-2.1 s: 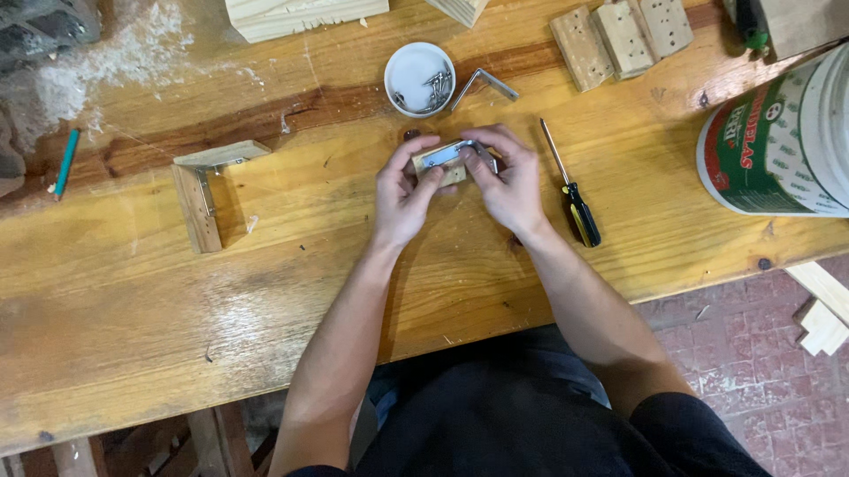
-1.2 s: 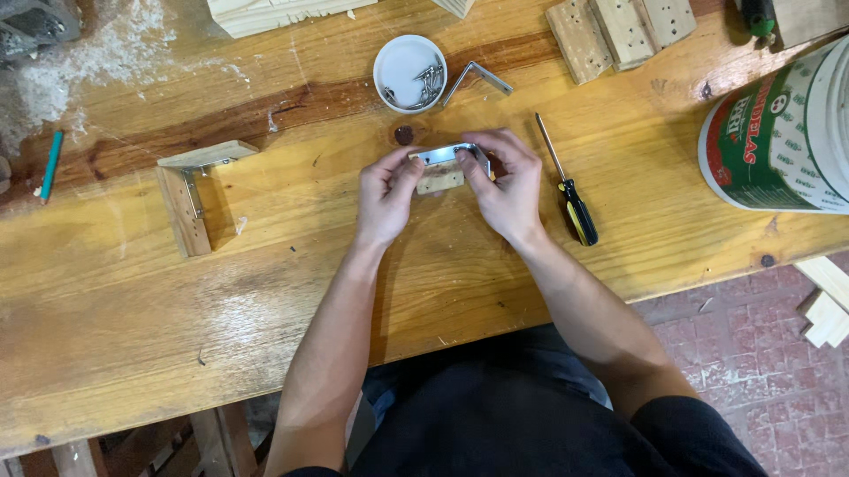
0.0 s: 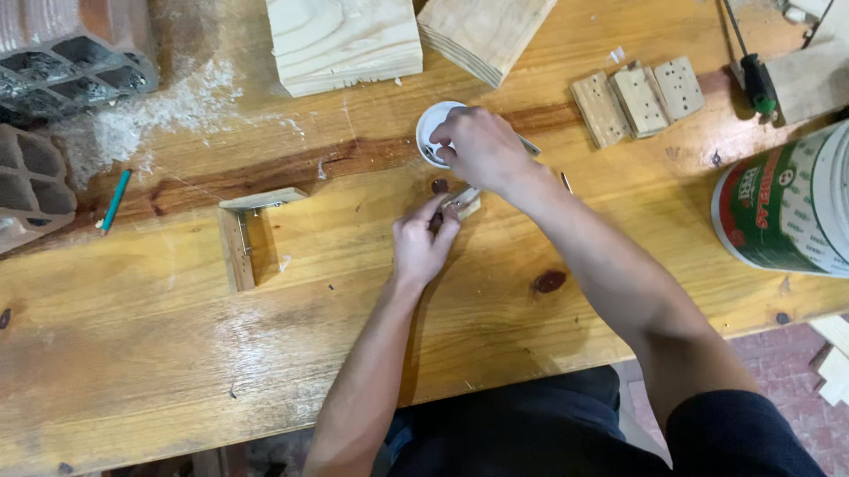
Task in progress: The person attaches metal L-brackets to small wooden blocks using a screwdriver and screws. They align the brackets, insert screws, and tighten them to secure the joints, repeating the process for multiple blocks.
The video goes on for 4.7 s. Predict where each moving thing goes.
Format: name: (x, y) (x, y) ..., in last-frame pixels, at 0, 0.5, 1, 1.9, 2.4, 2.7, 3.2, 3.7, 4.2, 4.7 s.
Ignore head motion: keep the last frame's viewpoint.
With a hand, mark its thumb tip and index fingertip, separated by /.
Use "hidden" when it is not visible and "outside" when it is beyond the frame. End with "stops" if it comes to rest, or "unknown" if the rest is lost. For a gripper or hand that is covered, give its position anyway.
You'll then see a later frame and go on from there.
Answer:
wooden block with metal L-bracket: (460, 204) (463, 202) (459, 198) (469, 189) (468, 191) (473, 192) (491, 203) stops
black and yellow screwdriver: (566, 183) (566, 183) (566, 183) (566, 183) (566, 183) (566, 183) (621, 240) (613, 243) (539, 282) (538, 274)
small metal screw: hidden hidden hidden (462, 201) (463, 205) (472, 211) (474, 212) stops
left hand: (451, 210)/(453, 199) (454, 213)/(454, 199) (444, 208)/(447, 190) (455, 208)/(458, 194) (451, 212)/(452, 197) (456, 212)/(458, 198) (477, 217)/(476, 205) stops
right hand: (443, 152)/(445, 149) (436, 149)/(427, 153) (454, 131)/(448, 127) (468, 203)/(466, 202) (472, 207)/(468, 204) (479, 217)/(479, 211) (593, 257)/(603, 247) (607, 252)/(609, 238) (531, 290)/(536, 265) (533, 280)/(539, 265)

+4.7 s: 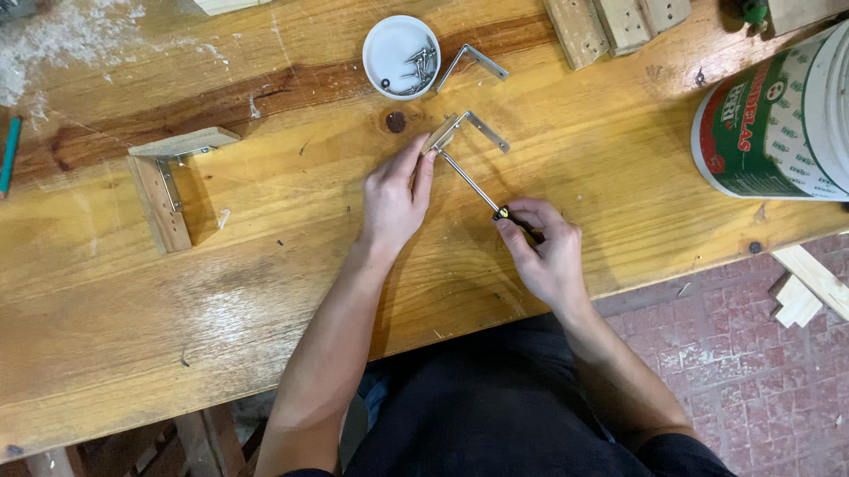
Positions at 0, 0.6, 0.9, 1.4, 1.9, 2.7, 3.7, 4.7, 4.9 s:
wooden block with metal L-bracket: (443, 134) (444, 134) (445, 132) (445, 132) (444, 132) (442, 131) (445, 142) (434, 157) (437, 158)
black and yellow screwdriver: (503, 213) (499, 214) (500, 211) (505, 207) (504, 206) (500, 204) (598, 189) stops
left hand: (430, 154)/(432, 134) (431, 156)/(432, 136) (428, 155)/(431, 134) (428, 155)/(433, 134) (429, 159)/(434, 136) (424, 158)/(431, 135) (427, 157)/(432, 138) (410, 160)/(419, 144) (415, 158)/(423, 143)
right hand: (499, 222)/(505, 205) (503, 222)/(508, 211) (500, 222)/(514, 211) (505, 218)/(517, 210) (505, 214)/(512, 210) (497, 214)/(506, 209) (595, 194)/(611, 190) (455, 154)/(453, 130) (456, 152)/(451, 135)

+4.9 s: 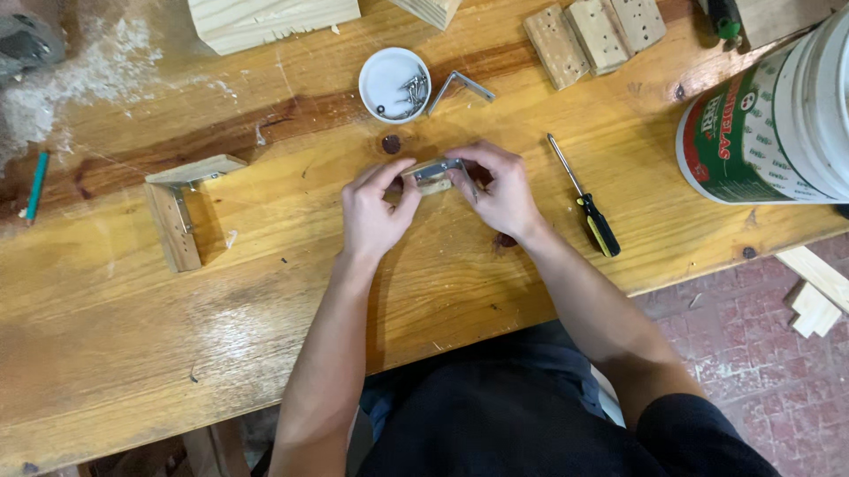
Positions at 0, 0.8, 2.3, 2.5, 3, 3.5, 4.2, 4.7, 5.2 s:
flat wooden block with drilled holes: (554, 48) (554, 48) (554, 48) (567, 71) (575, 112) (516, 139) (449, 164) stops
left hand: (410, 177)/(416, 162) (396, 180)/(399, 168) (560, 107)/(560, 90) (556, 98)/(561, 79) (538, 97)/(533, 67) (482, 165)/(462, 126) (422, 182)/(398, 148) (424, 181)/(399, 148) (424, 187)/(409, 161)
right hand: (448, 169)/(442, 154) (443, 173)/(440, 157) (564, 114)/(566, 96) (564, 123)/(586, 99) (599, 145)/(625, 102) (552, 147)/(555, 123) (470, 186)/(476, 134) (473, 190)/(484, 127) (473, 187)/(477, 139)

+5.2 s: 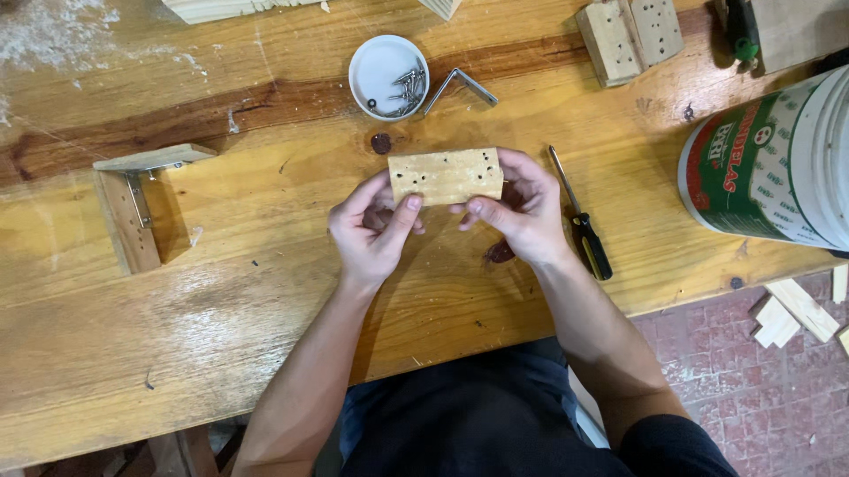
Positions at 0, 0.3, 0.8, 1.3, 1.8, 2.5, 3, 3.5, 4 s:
flat wooden block with drilled holes: (446, 176) (445, 177) (445, 178) (445, 194) (448, 196) (446, 194) stops
left hand: (416, 199)/(402, 169) (416, 201)/(398, 166) (415, 200)/(402, 174) (415, 199)/(405, 177) (412, 195)/(394, 168) (407, 190)/(397, 169) (406, 189)/(401, 172) (405, 185)/(400, 170) (408, 191)/(401, 172)
right hand: (469, 204)/(478, 151) (472, 205)/(486, 139) (470, 206)/(479, 157) (474, 197)/(477, 170) (478, 196)/(488, 149) (482, 200)/(490, 151) stops

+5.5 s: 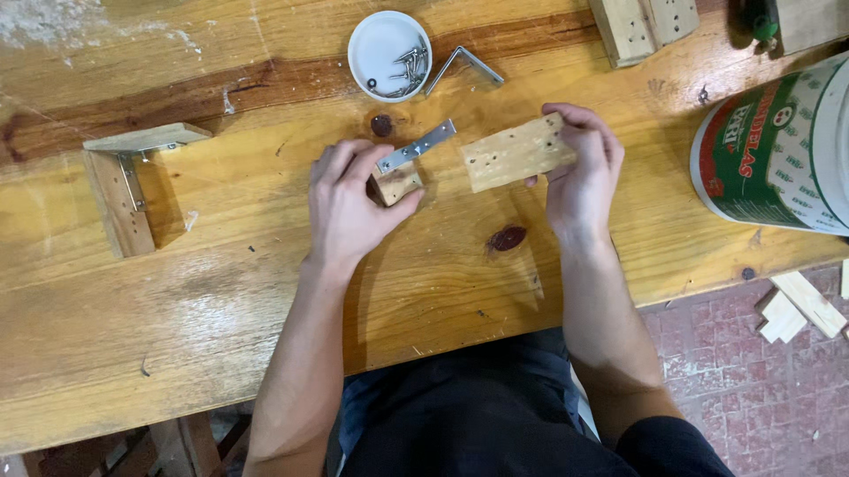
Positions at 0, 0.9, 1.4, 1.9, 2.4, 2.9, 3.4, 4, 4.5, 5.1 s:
wooden block with metal L-bracket: (398, 176) (396, 191) (365, 176) (358, 174) (387, 192) (399, 188) (398, 188) (401, 189) (400, 188) (401, 198)
flat wooden block with drilled holes: (517, 152) (443, 189) (433, 191) stops
left hand: (422, 190)/(391, 153) (430, 209)/(405, 168) (400, 193)/(374, 161) (395, 178)/(364, 152) (422, 210)/(404, 166) (438, 210)/(410, 138) (441, 210)/(412, 143) (442, 212)/(413, 146) (445, 210)/(409, 143) (446, 235)/(394, 121)
right hand: (570, 129)/(554, 109) (462, 190)/(461, 155) (444, 209)/(443, 149) (463, 198)/(442, 151) (449, 210)/(444, 157) (454, 192)/(446, 161) (457, 182)/(444, 161) (456, 183)/(445, 161) (457, 183)/(442, 161) (457, 181)/(446, 155)

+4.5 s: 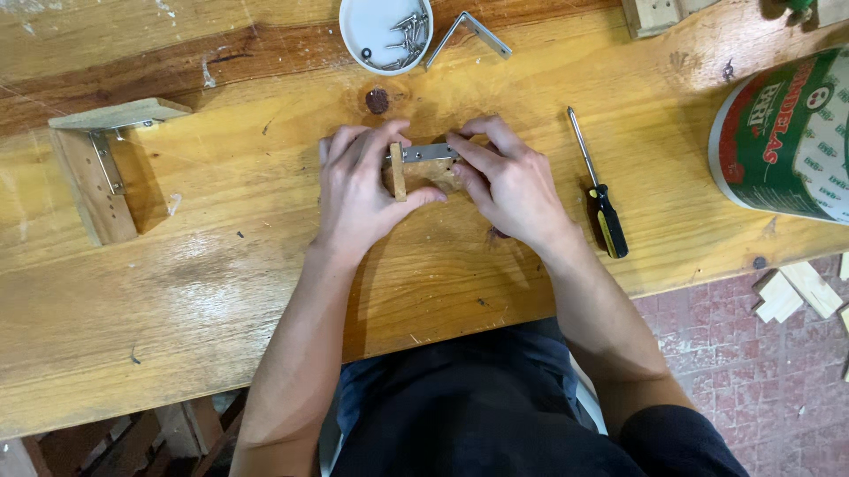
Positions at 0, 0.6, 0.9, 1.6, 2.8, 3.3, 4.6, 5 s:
left hand: (447, 195)/(409, 120) (449, 221)/(393, 96) (445, 222)/(411, 109) (443, 194)/(408, 146) (444, 194)/(406, 151) (445, 196)/(407, 151) (433, 195)/(404, 151) (432, 194)/(405, 151)
right hand: (460, 165)/(445, 140) (460, 163)/(449, 134) (462, 164)/(449, 138) (461, 155)/(445, 140) (462, 154)/(451, 139) (461, 156)/(450, 139) (407, 64)/(396, 60) (405, 43)/(400, 42)

